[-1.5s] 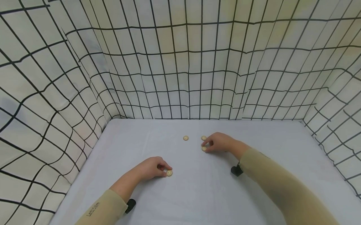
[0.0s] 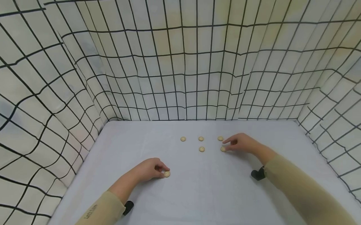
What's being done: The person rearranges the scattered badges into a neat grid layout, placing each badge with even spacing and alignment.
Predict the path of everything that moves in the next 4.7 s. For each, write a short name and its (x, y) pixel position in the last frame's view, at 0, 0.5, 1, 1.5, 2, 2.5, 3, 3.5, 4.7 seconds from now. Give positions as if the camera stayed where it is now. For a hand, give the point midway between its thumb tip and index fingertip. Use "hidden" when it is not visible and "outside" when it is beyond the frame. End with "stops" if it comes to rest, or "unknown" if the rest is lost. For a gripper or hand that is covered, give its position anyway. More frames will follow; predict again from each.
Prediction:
small round cream badge: (167, 174) (167, 174) (167, 173) (167, 174) (167, 174) (170, 167) (177, 155) (181, 149) (181, 149)
left hand: (160, 173) (160, 173) (160, 173) (161, 175) (161, 174) (164, 168) (171, 155) (175, 149) (175, 149)

